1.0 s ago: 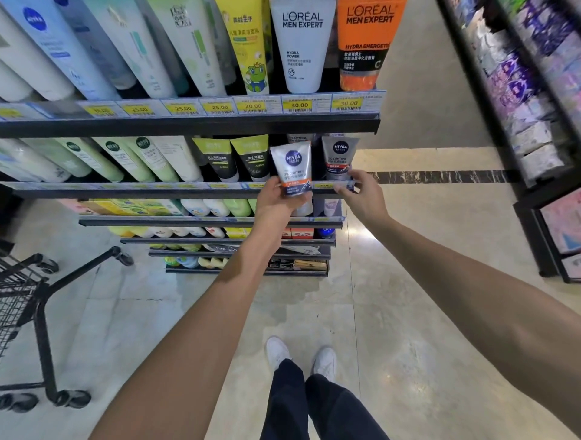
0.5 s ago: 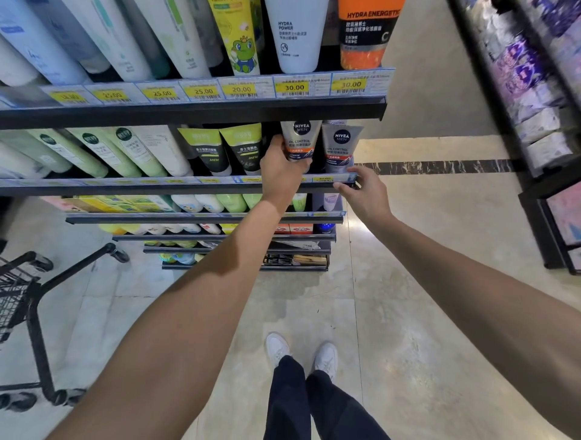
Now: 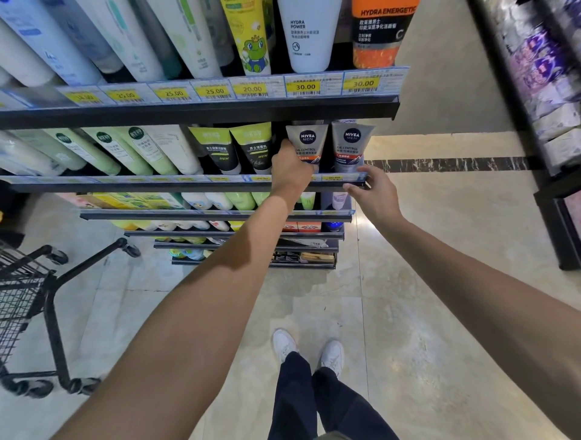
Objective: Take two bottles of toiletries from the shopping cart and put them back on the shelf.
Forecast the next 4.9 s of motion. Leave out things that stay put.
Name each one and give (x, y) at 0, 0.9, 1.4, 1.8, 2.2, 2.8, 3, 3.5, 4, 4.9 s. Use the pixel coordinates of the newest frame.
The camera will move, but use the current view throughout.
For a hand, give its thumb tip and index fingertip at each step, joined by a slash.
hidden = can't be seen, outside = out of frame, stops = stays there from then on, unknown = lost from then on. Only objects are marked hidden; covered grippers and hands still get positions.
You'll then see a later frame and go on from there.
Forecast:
left hand: (316, 166)/(299, 151) (252, 189)/(240, 181) (231, 163)/(208, 158) (231, 161)/(210, 154) (231, 160)/(214, 159) (226, 167)/(210, 164) (204, 179)/(190, 168) (95, 181)/(88, 179) (116, 162)/(105, 149) (125, 159)/(118, 160)
right hand: (346, 183)/(357, 168) (315, 193)/(321, 182) (246, 168)/(278, 148) (241, 158)/(275, 146) (245, 160)/(270, 156) (248, 167)/(270, 161) (238, 182)/(267, 163) (141, 180)/(167, 164) (131, 172)/(153, 165) (138, 163)/(155, 155)

